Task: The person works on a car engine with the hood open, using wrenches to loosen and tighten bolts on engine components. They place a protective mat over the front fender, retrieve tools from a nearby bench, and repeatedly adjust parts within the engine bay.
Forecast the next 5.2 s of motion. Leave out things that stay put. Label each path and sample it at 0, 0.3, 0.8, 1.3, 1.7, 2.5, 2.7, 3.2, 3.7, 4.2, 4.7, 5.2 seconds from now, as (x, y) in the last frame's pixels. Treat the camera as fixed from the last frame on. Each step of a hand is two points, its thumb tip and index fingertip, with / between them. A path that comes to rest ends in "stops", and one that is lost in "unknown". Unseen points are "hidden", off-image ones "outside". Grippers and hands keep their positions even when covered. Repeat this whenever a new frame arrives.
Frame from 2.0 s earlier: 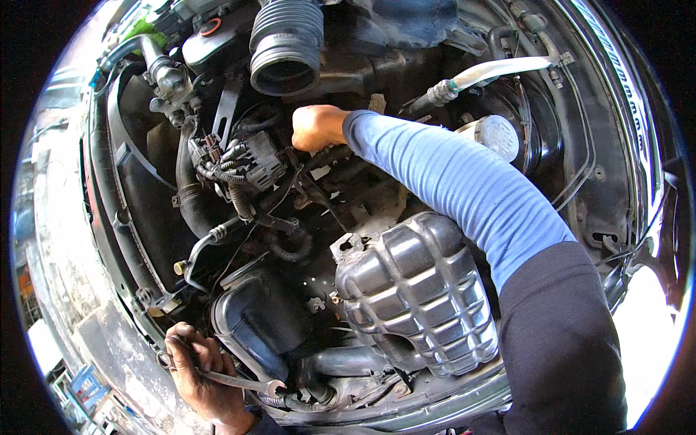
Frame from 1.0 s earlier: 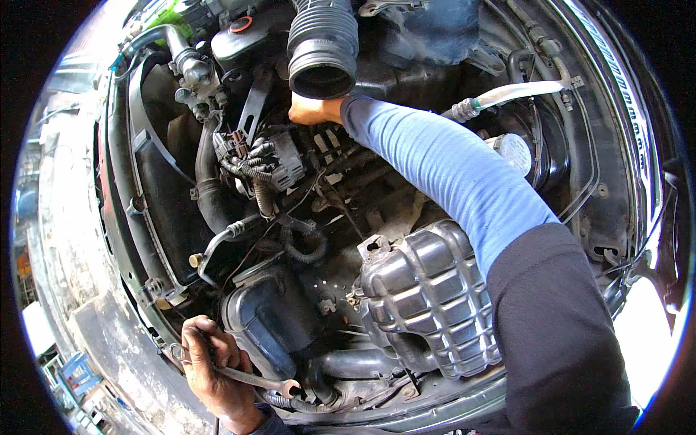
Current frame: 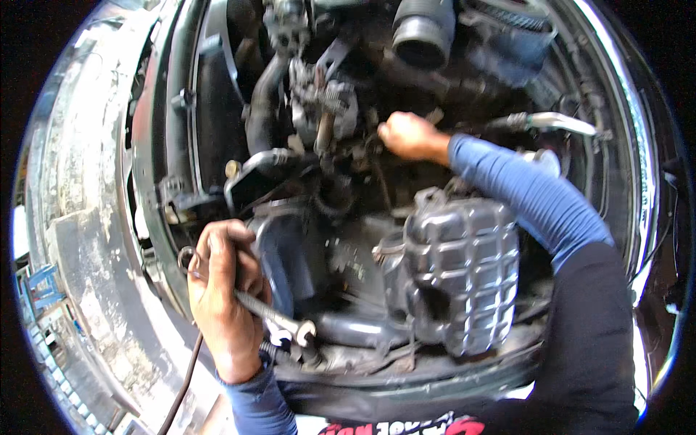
left hand: (212, 234)/(241, 234) (210, 232)/(240, 234) (207, 233)/(235, 235) (197, 237)/(223, 238) (195, 236)/(222, 236) (208, 236)/(234, 236) (204, 235)/(230, 237) unknown
right hand: (376, 131)/(393, 139) (384, 155)/(389, 155) (381, 139)/(394, 142) (371, 100)/(385, 100) (376, 124)/(379, 124) (385, 176)/(393, 179) (385, 169)/(391, 168) (385, 130)/(395, 132) (375, 91)/(381, 87) (371, 82)/(380, 81) (399, 174)/(407, 171) (390, 116)/(396, 116)

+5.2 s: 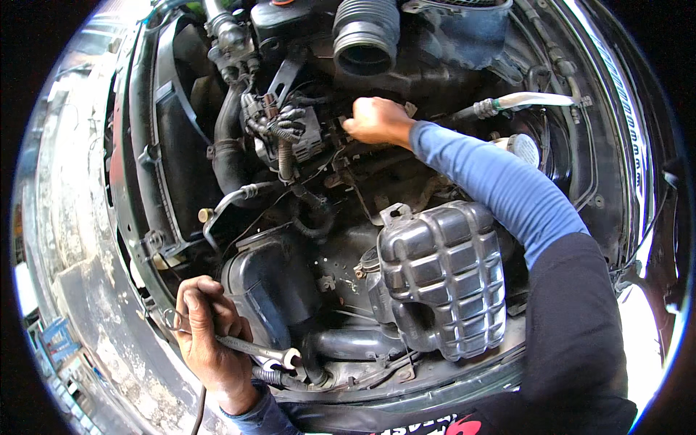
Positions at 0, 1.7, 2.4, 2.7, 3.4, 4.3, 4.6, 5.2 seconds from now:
bunch of silver combination wrenches: (234, 343) (231, 351) (230, 347) (229, 346) (232, 346) (233, 345) (231, 348) (210, 323)
left hand: (184, 291)/(209, 285) (189, 298)/(215, 294) (194, 294)/(221, 291) (191, 291)/(217, 288) (188, 295)/(211, 292) (195, 293)/(218, 290) (207, 297)/(230, 293) (216, 293)/(239, 291)
right hand: (354, 125)/(362, 123) (343, 111)/(354, 106) (344, 106)/(359, 105) (350, 112)/(357, 108) (333, 111)/(340, 107) (338, 110)/(348, 103) (343, 104)/(358, 94) (379, 173)/(384, 170)

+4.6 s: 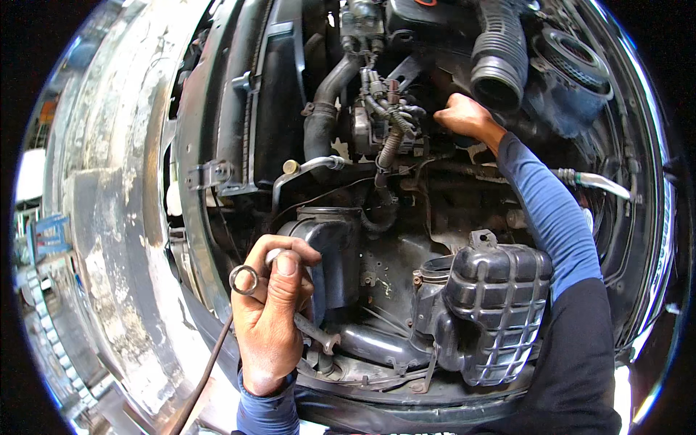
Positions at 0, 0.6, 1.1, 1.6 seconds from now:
bunch of silver combination wrenches: (294, 316) (279, 282) (275, 260) (307, 275)
left hand: (291, 252)/(310, 256) (308, 251)/(326, 258) (279, 231)/(307, 246) (323, 228)/(331, 237)
right hand: (440, 118)/(452, 115) (444, 194)/(448, 192) (437, 185)/(438, 186) (505, 180)/(510, 179)

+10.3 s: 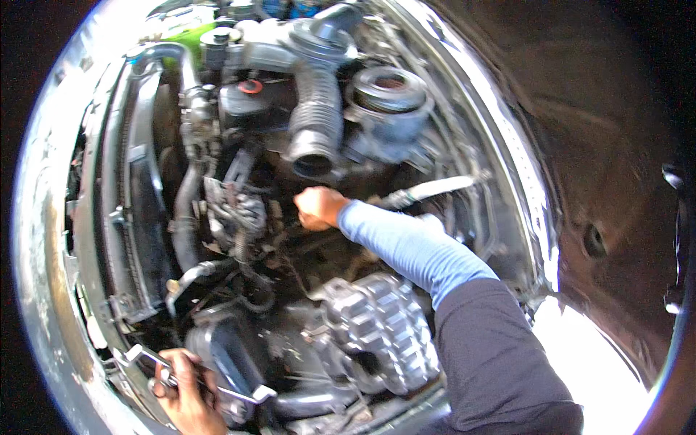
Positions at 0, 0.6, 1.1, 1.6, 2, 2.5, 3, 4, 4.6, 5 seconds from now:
bunch of silver combination wrenches: (196, 389) (198, 350) (202, 334) (205, 325) outside outside outside outside outside outside
long offset box wrench: (198, 380) (215, 352) (220, 343) (209, 309) (211, 427) outside outside outside outside outside
dark engine bolt: hidden (486, 325) (521, 318) hidden hidden hidden hidden hidden hidden hidden
left hand: (176, 354)/(189, 358) (212, 328)/(217, 335) (229, 319)/(221, 317) (243, 321)/(206, 284) (206, 431)/(176, 398) outside outside outside outside outside
right hand: (304, 217)/(309, 212) (486, 331)/(489, 318) (520, 324)/(518, 312) (501, 305)/(498, 302) (500, 302)/(496, 298) (520, 316)/(511, 304) (523, 349)/(521, 340) outside outside outside

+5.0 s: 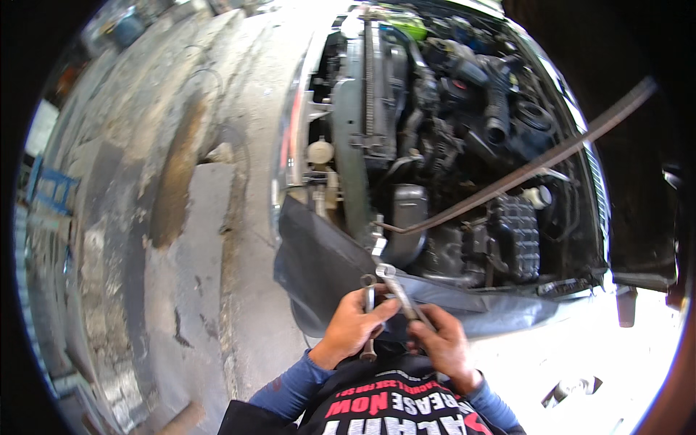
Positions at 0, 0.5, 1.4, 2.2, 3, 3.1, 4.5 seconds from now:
bunch of silver combination wrenches: (369, 318) (284, 354) (127, 346) (78, 291) hidden hidden hidden
long offset box wrench: (397, 285) (263, 329) (118, 342) (76, 296) hidden hidden hidden
single silver combination wrench: (406, 302) (311, 353) (178, 288) (153, 225) (299, 349) (316, 357) (422, 177)
left hand: (394, 300)/(399, 292) (264, 337)/(285, 339) (117, 342)/(125, 340) (83, 298)/(82, 300) unknown
right hand: (414, 323)/(409, 318) (342, 360)/(323, 347) (191, 305)/(188, 306) (155, 239)/(155, 240) (295, 361)/(290, 359) (315, 371)/(308, 368) (566, 221)/(561, 217)

